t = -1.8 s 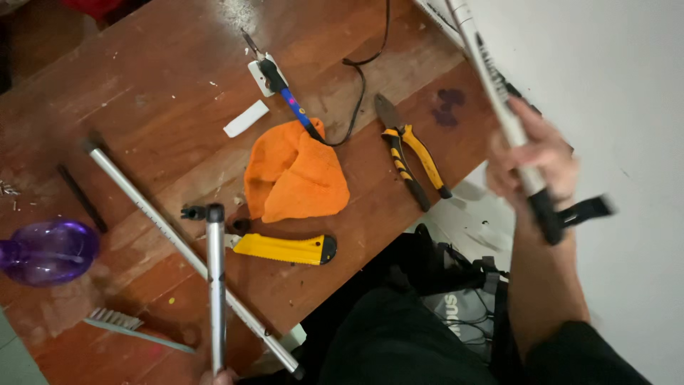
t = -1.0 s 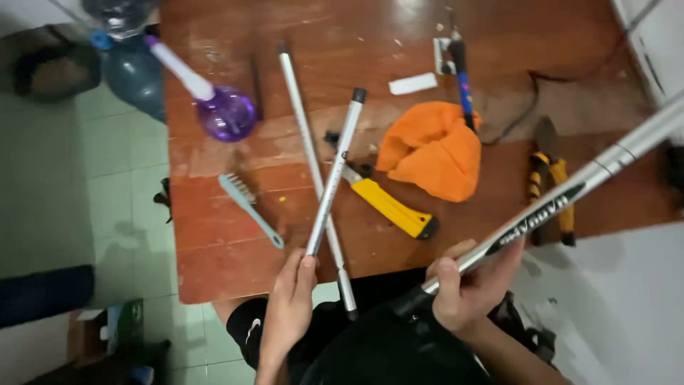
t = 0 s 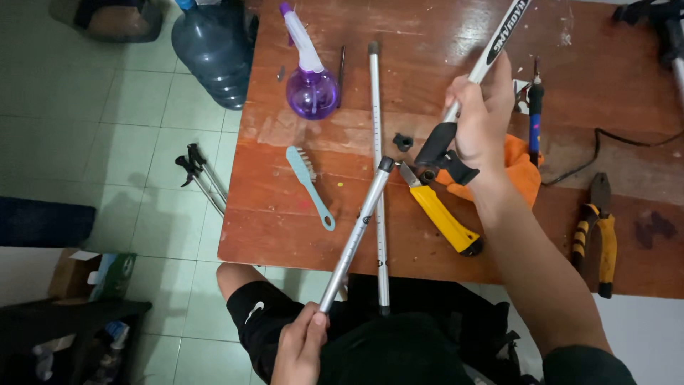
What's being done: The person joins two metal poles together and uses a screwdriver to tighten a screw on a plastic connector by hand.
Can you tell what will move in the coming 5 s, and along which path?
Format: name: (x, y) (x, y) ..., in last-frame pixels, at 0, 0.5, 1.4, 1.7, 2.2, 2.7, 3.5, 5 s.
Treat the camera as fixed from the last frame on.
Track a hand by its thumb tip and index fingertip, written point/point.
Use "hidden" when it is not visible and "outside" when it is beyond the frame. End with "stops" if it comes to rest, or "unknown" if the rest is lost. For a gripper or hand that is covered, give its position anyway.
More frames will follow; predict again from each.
thick silver pole with black lettering and clamp: (486, 62) (438, 65) (440, 85) (434, 90) (370, 145) (393, 136) (396, 147) (276, 203)
thin silver pole with black tip: (351, 248) (343, 264) (345, 280) (352, 287) (345, 285) (354, 292) hidden hidden
left hand: (320, 311)/(326, 333) (316, 326)/(325, 342) (322, 336)/(326, 329) (330, 332)/(333, 356) (334, 273)/(356, 266) (356, 255)/(375, 255) (371, 264)/(371, 246) (297, 319)/(289, 297)
right hand: (459, 83)/(471, 55) (426, 81)/(441, 32) (422, 92)/(475, 41) (412, 106)/(458, 45) (346, 200)/(374, 143) (383, 231)/(374, 230) (394, 247)/(391, 228) (429, 222)/(431, 214)

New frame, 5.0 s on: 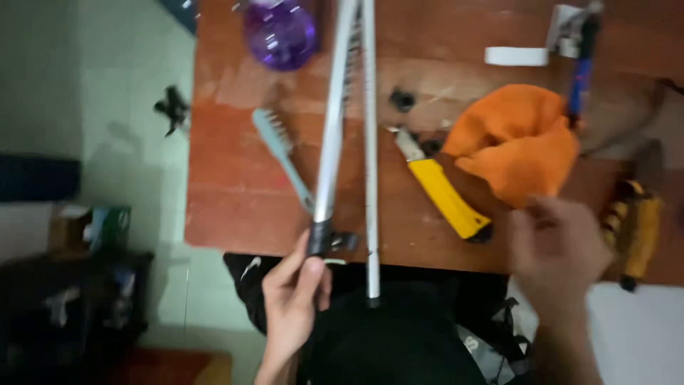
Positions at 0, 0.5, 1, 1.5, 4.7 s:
thick silver pole with black lettering and clamp: (337, 107) (423, 122) (453, 121) (452, 121) (428, 122)
thin silver pole with black tip: hidden (305, 358) hidden hidden (324, 342)
yellow utility knife: (444, 195) (488, 199) (449, 250) (446, 245) (513, 220)
screwdriver-like soldering iron with blue and black handle: (588, 37) hidden hidden hidden (570, 181)
left hand: (316, 260)/(312, 227) (363, 252)/(370, 214) (386, 254)/(380, 214) (386, 255)/(380, 218) (373, 247)/(378, 251)
right hand: (522, 210)/(533, 202) (479, 207)/(502, 177) (413, 257)/(436, 229) (413, 249)/(432, 222) (560, 195)/(559, 162)

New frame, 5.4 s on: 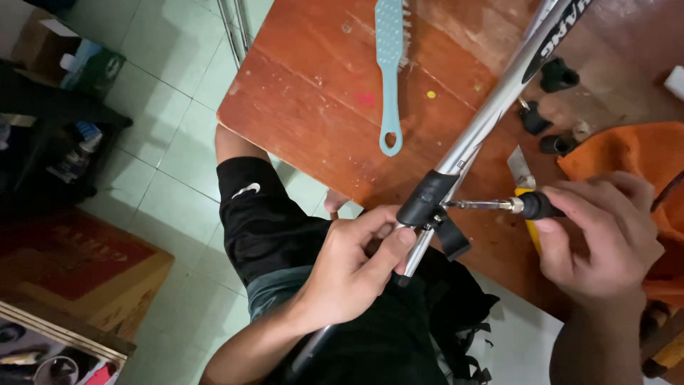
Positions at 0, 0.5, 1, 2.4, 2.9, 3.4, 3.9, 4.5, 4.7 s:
thick silver pole with black lettering and clamp: (502, 102) (508, 95) (505, 96) (512, 74) (496, 53) (528, 59) (517, 60) (508, 61) (507, 62)
thin silver pole with black tip: (321, 337) (326, 329) (326, 323) (317, 324) (339, 317) (354, 320) (349, 318) stops
screwdriver-like soldering iron with blue and black handle: (540, 205) (531, 205) (531, 204) (532, 200) (552, 185) (545, 191) (537, 195) stops
left hand: (410, 232)/(421, 227) (412, 229)/(425, 232) (409, 227)/(425, 226) (405, 223)/(425, 207) (408, 208)/(422, 183) (425, 215)/(443, 199) (420, 219)/(434, 196) (415, 216)/(428, 186) (414, 215)/(427, 190)
right hand: (540, 203)/(548, 196) (530, 199)/(535, 194) (532, 206)/(536, 193) (537, 209)/(542, 192) (543, 199)/(558, 170) (532, 200)/(552, 181) (525, 206)/(543, 184) (525, 207)/(544, 183) (526, 207)/(552, 182)

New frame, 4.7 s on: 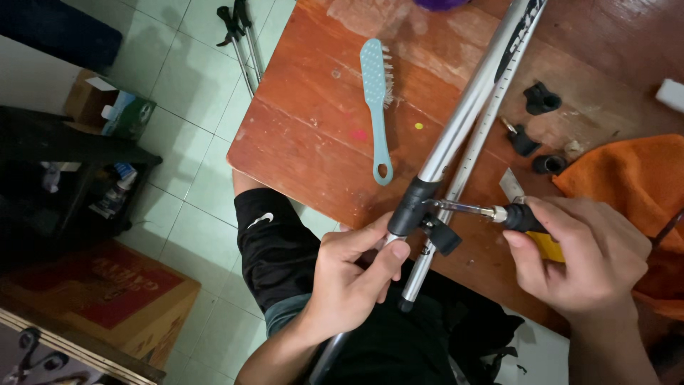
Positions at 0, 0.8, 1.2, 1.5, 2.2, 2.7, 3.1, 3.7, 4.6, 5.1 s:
thick silver pole with black lettering and clamp: (473, 98) (477, 99) (478, 101) (478, 103) (474, 106) (473, 108) (484, 112) (489, 114) (474, 113) (470, 112)
left hand: (401, 242)/(414, 218) (399, 243)/(419, 221) (403, 244)/(419, 236) (403, 247)/(416, 215) (400, 244)/(415, 217) (398, 244)/(415, 220) (404, 249)/(420, 223) (408, 251)/(427, 228) (408, 248)/(418, 226) (405, 246)/(412, 217)
right hand: (511, 230)/(534, 204) (509, 230)/(533, 208) (508, 231)/(530, 205) (504, 235)/(527, 210) (504, 236)/(525, 208) (504, 237)/(528, 210) (512, 242)/(528, 208) (518, 242)/(533, 207) (508, 236)/(527, 205) (502, 238)/(524, 208)

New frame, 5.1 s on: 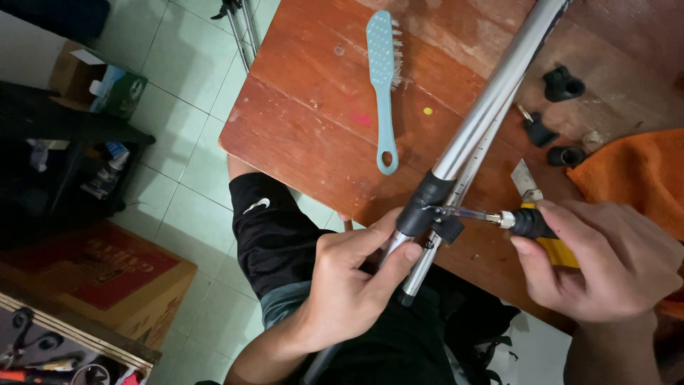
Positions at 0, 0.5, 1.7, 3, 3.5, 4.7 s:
left hand: (413, 245)/(420, 213) (414, 242)/(418, 213) (404, 240)/(416, 218) (402, 241)/(416, 210) (405, 243)/(417, 216) (407, 236)/(413, 201)

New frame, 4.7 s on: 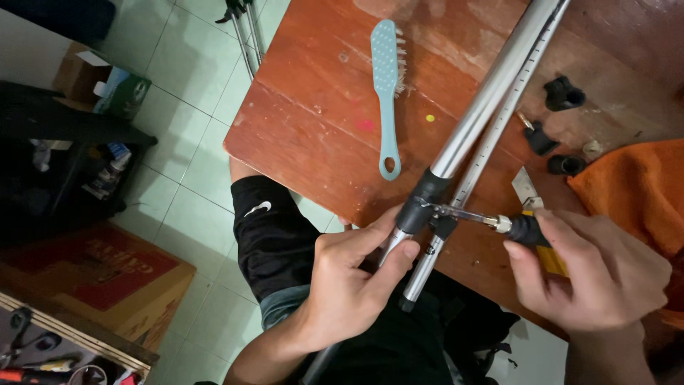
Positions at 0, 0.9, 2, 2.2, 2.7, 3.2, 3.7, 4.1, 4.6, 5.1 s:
thick silver pole with black lettering and clamp: (487, 98) (488, 99) (490, 99) (489, 97) (487, 100) (487, 100) (488, 98) (495, 97) (501, 97) (512, 89)
screwdriver-like soldering iron with blue and black handle: (528, 230) (529, 234) (534, 233) (530, 235) (529, 234) (533, 232) (542, 228) (532, 234) (537, 232) (548, 228)
left hand: (409, 241)/(416, 206) (410, 248)/(419, 213) (407, 249)/(419, 218) (404, 251)/(417, 215) (402, 250)/(415, 221) (406, 251)/(417, 218) (405, 252)/(416, 217) (402, 255)/(420, 222) (403, 254)/(425, 223) (406, 252)/(428, 226)
right hand: (507, 237)/(543, 212) (509, 247)/(544, 217) (516, 242)/(548, 214) (513, 242)/(544, 217) (513, 242)/(546, 216) (512, 242)/(549, 214) (523, 237)/(561, 213) (514, 243)/(544, 214) (519, 240)/(549, 213) (528, 234)/(563, 211)

